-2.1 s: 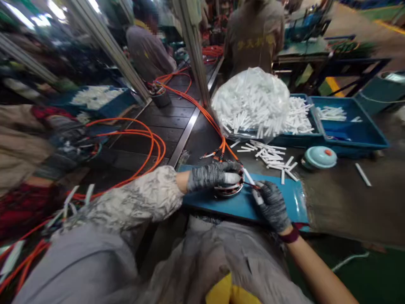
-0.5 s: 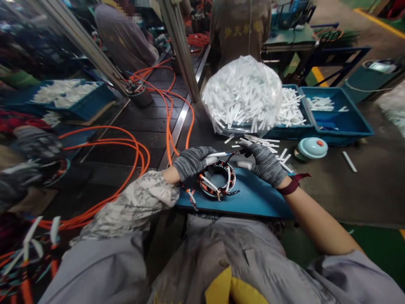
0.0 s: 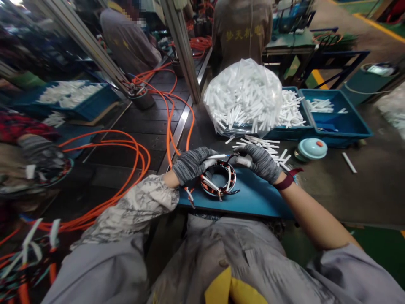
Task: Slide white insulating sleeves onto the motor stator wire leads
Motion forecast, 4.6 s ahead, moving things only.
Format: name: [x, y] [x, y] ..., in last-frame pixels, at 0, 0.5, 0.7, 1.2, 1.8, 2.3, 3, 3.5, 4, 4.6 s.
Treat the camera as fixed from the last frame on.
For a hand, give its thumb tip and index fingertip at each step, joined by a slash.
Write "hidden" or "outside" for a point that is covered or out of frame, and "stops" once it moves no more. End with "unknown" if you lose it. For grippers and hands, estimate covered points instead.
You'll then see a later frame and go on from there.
copper-wound motor stator with orange cables: [218, 178] [219, 178] [219, 178] [218, 179] [220, 182] [219, 186] [219, 186] [219, 187] [220, 188] [213, 189]
white insulating sleeve: [216, 157] [217, 156] [217, 156] [217, 157] [224, 158] [216, 164] [217, 170] [217, 171] [219, 172] [206, 171]
left hand: [215, 159]/[219, 154] [216, 158]/[219, 153] [216, 159]/[219, 153] [218, 159]/[220, 157] [224, 159]/[226, 156] [215, 163]/[215, 160] [213, 168]/[209, 172] [218, 173]/[206, 172] [216, 175]/[215, 171] [202, 167]/[196, 171]
right hand: [232, 158]/[232, 155] [238, 156]/[241, 170] [244, 155]/[244, 165] [232, 158]/[230, 154] [243, 168]/[238, 161] [222, 178]/[225, 176] [222, 177]/[224, 181] [221, 177]/[222, 171] [228, 177]/[225, 173] [207, 176]/[212, 176]

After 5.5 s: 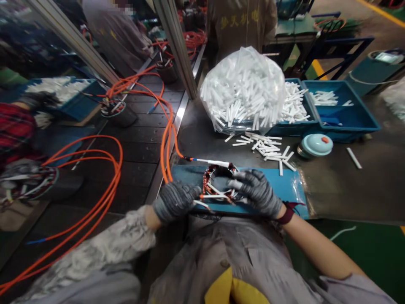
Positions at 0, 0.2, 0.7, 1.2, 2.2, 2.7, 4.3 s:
copper-wound motor stator with orange cables: [220, 182] [222, 177] [224, 174] [225, 170] [225, 171] [225, 174] [229, 173]
white insulating sleeve: hidden hidden [252, 153] [252, 168] [86, 175] stops
left hand: [197, 195]/[201, 191] [223, 208]/[221, 196] [215, 185]/[221, 178] [216, 190]/[225, 180] [214, 212]/[217, 197] [221, 197]/[222, 190] [222, 203]/[225, 192]
right hand: [234, 196]/[230, 180] [244, 154]/[242, 145] [248, 155]/[247, 148] [250, 181]/[242, 175] [269, 157]/[266, 152] unknown

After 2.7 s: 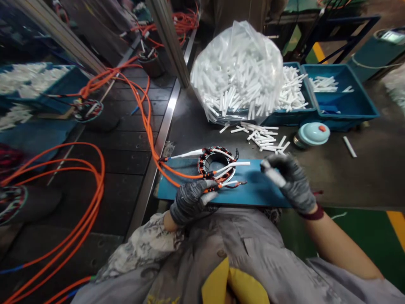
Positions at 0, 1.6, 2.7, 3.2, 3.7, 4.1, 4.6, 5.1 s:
copper-wound motor stator with orange cables: [216, 166] [224, 166] hidden [7, 199] stops
white insulating sleeve: hidden [234, 191] [21, 190] stops

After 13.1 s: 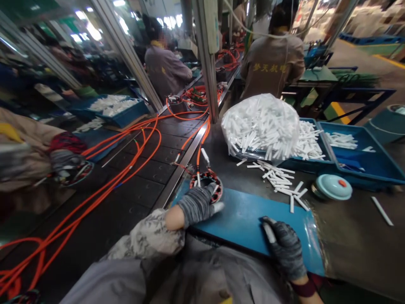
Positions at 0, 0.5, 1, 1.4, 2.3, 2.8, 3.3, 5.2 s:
copper-wound motor stator with orange cables: [206, 189] [217, 190] [216, 190] [219, 203] [220, 209] [219, 209] [220, 209] [218, 215]
white insulating sleeve: [205, 155] [205, 155] [198, 161] [207, 187] [222, 191] [218, 195] [215, 194] [208, 201]
right hand: [266, 227]/[263, 219] [247, 206]/[243, 200] [216, 172]/[218, 171] [230, 187]/[233, 182] [245, 204]/[248, 193] [229, 194]/[235, 201] [247, 183]/[247, 175] [217, 199]/[214, 197]

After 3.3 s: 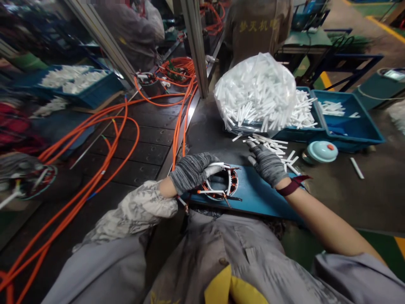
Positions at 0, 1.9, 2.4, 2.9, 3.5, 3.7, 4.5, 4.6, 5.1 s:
copper-wound motor stator with orange cables: [221, 181] [218, 187] [211, 190] [215, 190] [220, 185] [220, 181] [221, 172] stops
white insulating sleeve: [216, 165] [209, 173] [197, 170] [204, 179] [212, 178] [213, 175] hidden hidden hidden
white insulating sleeve: hidden hidden hidden hidden hidden hidden [255, 171] [255, 171] [234, 164]
left hand: [218, 166]/[220, 162] [212, 171]/[206, 174] unknown
right hand: [245, 155]/[243, 149] [217, 172]/[213, 172] [200, 176]/[196, 170] [212, 181]/[206, 180] [259, 146]/[256, 142] [261, 147]/[259, 144] [253, 174]/[251, 169] [253, 175]/[248, 171] [236, 170]/[226, 165]

